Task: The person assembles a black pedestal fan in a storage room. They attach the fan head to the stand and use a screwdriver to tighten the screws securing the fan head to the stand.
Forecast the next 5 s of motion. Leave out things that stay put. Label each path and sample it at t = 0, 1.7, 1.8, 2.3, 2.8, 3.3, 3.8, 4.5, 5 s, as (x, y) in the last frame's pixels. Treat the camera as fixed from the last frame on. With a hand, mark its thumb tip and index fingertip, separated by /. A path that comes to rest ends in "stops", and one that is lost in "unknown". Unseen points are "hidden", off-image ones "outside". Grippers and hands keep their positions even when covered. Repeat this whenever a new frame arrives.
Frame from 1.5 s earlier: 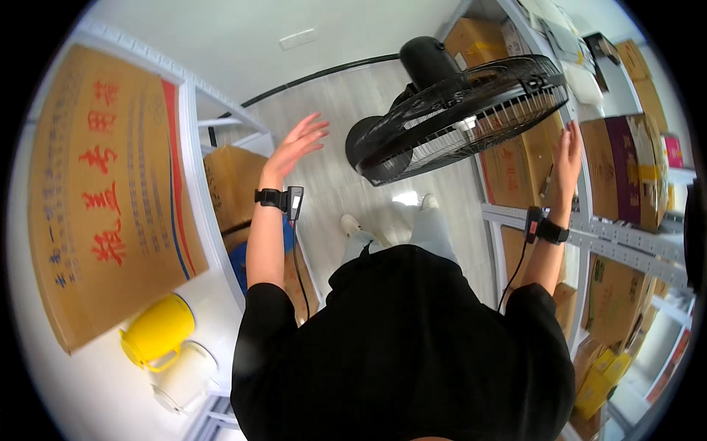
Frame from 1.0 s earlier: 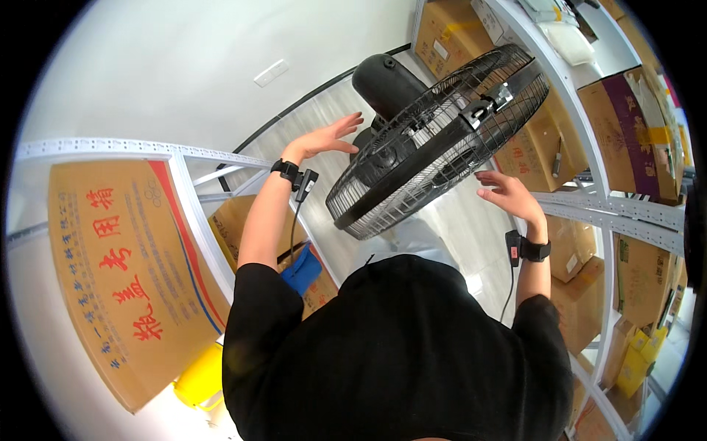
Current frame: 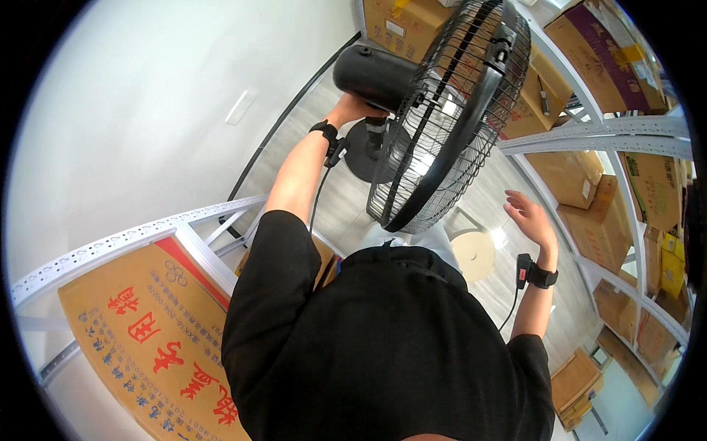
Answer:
black pedestal fan: (409, 105) (378, 59) (366, 71) (322, 123) (330, 123) (335, 130) (358, 130) (356, 112) (364, 114)
left hand: (384, 116)/(384, 88) (395, 82)/(367, 76) (388, 95)/(360, 93) (367, 135)/(349, 132) (363, 138)/(343, 128) (360, 144)/(345, 141) (377, 151)/(366, 145) (372, 147)/(364, 137) (372, 144)/(363, 133)
right hand: (507, 207)/(509, 194) (457, 137)/(448, 129) (449, 137)/(438, 127) (386, 165)/(370, 115) (365, 165)/(352, 102) (392, 151)/(358, 100) (406, 167)/(387, 108) (392, 148)/(388, 97) (397, 144)/(392, 96)

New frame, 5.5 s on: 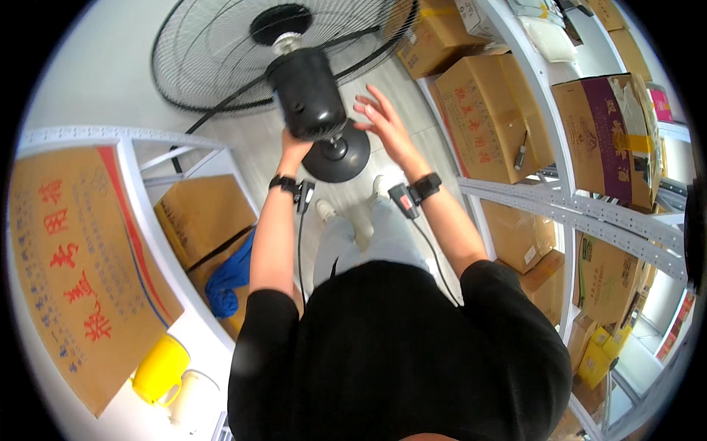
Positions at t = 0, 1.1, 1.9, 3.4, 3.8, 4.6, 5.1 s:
black pedestal fan: (305, 90) (283, 93) (305, 76) (306, 79) (300, 82) (303, 90) (306, 93)
gray and white screwdriver: (521, 151) (527, 151) (466, 153) (375, 173) (376, 159) (375, 181) (362, 178)
left hand: (320, 127)/(308, 111) (295, 109)/(282, 101) (311, 95)/(297, 89) (322, 110)/(292, 89) (327, 116)/(300, 98) (331, 121)/(302, 113) (334, 124)/(305, 122)
right hand: (371, 108)/(370, 88) (526, 156)/(532, 155) (469, 152)/(465, 141) (382, 176)/(377, 162) (383, 168)/(378, 154) (384, 182)/(379, 167) (372, 177)/(373, 162)

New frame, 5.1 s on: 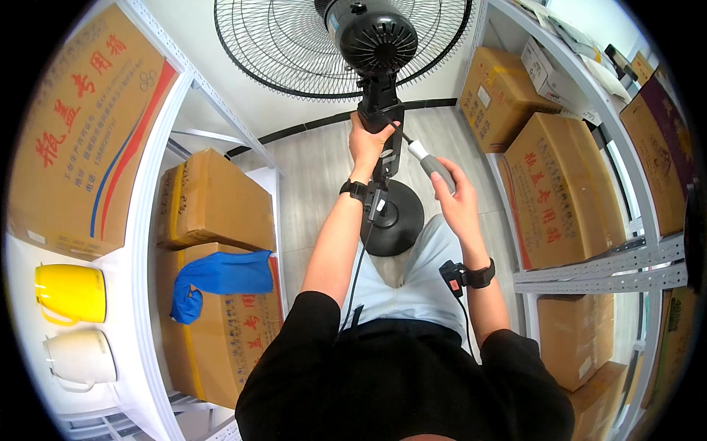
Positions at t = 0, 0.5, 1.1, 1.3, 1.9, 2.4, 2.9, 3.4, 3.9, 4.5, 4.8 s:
black pedestal fan: (376, 79) (371, 76) (372, 75) (374, 76) (375, 74) (373, 71) (374, 73) (378, 59) (378, 54) (376, 49) (370, 50)
gray and white screwdriver: (421, 153) (407, 139) (396, 134) (402, 136) (397, 138) (399, 134) (399, 131) (401, 134) (428, 142) (463, 60) (442, 51)
left hand: (398, 124)/(366, 116) (392, 117)/(363, 106) (395, 102)/(369, 93) (397, 103)/(375, 96) (389, 108)/(360, 83) (364, 91)/(339, 59) (350, 66)/(347, 58) (364, 68)/(364, 60) (362, 64)/(365, 54) (382, 70)/(368, 62) (373, 66)/(360, 60)
right hand: (432, 176)/(437, 163) (418, 160)/(426, 147) (405, 156)/(412, 137) (411, 157)/(417, 144) (404, 161)/(411, 141) (410, 152)/(416, 137) (411, 144)/(413, 134) (414, 148)/(417, 135) (451, 161)/(449, 144) (445, 60)/(450, 51) (434, 42)/(431, 37)

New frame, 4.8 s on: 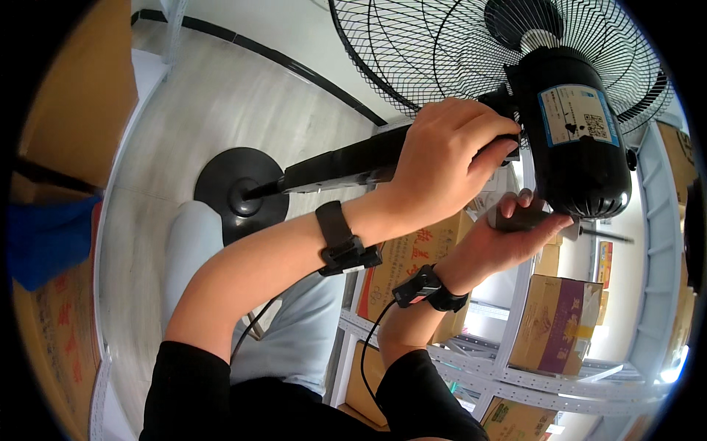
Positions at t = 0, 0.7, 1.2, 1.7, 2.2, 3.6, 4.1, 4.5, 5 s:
black pedestal fan: (514, 123) (516, 129) (520, 132) (526, 127) (530, 128) (523, 119) (526, 119) stops
gray and white screwdriver: (558, 226) (551, 238) (530, 230) (532, 227) (527, 240) (567, 242) (570, 237) (566, 238) (559, 242)
left hand: (503, 146)/(509, 131) (500, 178)/(517, 164) (516, 170)/(516, 150) (520, 150)/(516, 130) (516, 164)/(518, 147) (511, 134)/(514, 115) (509, 136)/(515, 118) stops
right hand: (568, 222)/(560, 196) (567, 236)/(558, 212) (569, 232)/(561, 208) (565, 226)/(558, 204) (567, 234)/(558, 215) (580, 221)/(575, 206) (586, 214)/(577, 199) (586, 222)/(574, 204) (582, 236)/(560, 214)

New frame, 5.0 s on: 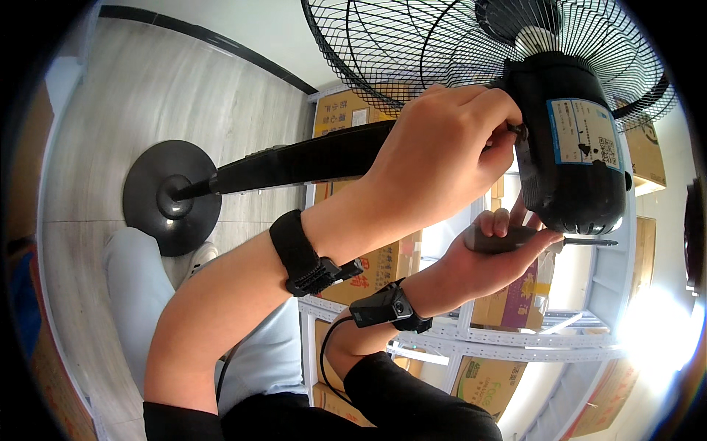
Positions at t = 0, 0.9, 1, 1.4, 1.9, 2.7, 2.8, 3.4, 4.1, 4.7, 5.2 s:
black pedestal fan: (517, 121) (509, 123) (513, 128) (478, 126) (428, 96) (352, 41) (350, 41) (338, 38) (332, 26) outside outside
gray and white screwdriver: (538, 240) (540, 232) (535, 225) (504, 183) (381, 217) (292, 235) (292, 235) (282, 242) (284, 249) (308, 217) (301, 215)
left hand: (502, 133)/(509, 122) (476, 120)/(490, 100) (468, 113)/(480, 91) (448, 104)/(451, 85) (387, 126)/(428, 65) (280, 87)/(282, 75) (278, 86)/(280, 75) (262, 95)/(260, 81) (255, 87)/(249, 68) (255, 72)/(238, 48) (246, 72)/(230, 47)
right hand: (562, 237)/(539, 211) (532, 209)/(525, 195) (516, 199)/(518, 194) (494, 178)/(495, 168) (365, 234)/(367, 213) (284, 269)/(294, 236) (284, 269)/(294, 236) (280, 272)/(282, 238) (278, 278)/(291, 241) (311, 241)/(318, 211) (298, 243)/(305, 208)

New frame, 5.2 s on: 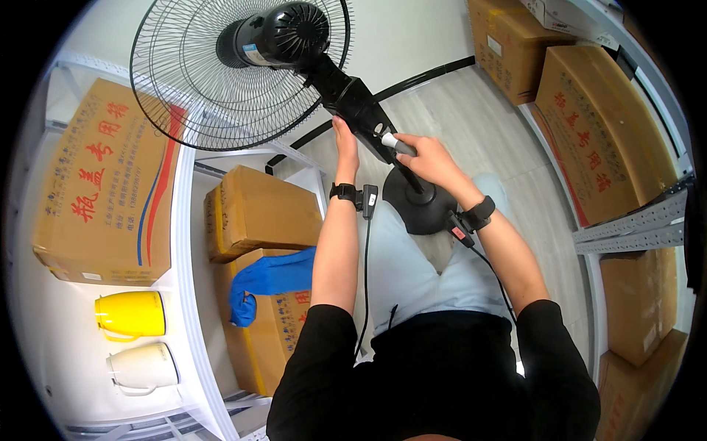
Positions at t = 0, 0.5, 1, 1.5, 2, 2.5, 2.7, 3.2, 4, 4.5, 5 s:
black pedestal fan: (312, 68) (296, 81) (322, 79) (354, 63) (329, 65) (323, 64) stops
gray and white screwdriver: (391, 141) (385, 145) (398, 147) (399, 108) (385, 100) (375, 97) (380, 101) (369, 101) (380, 101) (380, 101) (370, 103)
left hand: (333, 118)/(333, 113) (339, 135)/(341, 126) (358, 142)/(353, 134) (370, 140)/(365, 132) (364, 83)/(331, 81) (358, 78)/(331, 85) stops
right hand: (403, 155)/(397, 136) (396, 163)/(394, 143) (413, 161)/(414, 148) (414, 124)/(415, 107) (404, 114)/(398, 94) (385, 95)/(392, 85) (412, 79)/(399, 94) (390, 116)/(383, 95) (401, 108)/(410, 99) (402, 113)/(413, 95) (392, 110)/(399, 87)

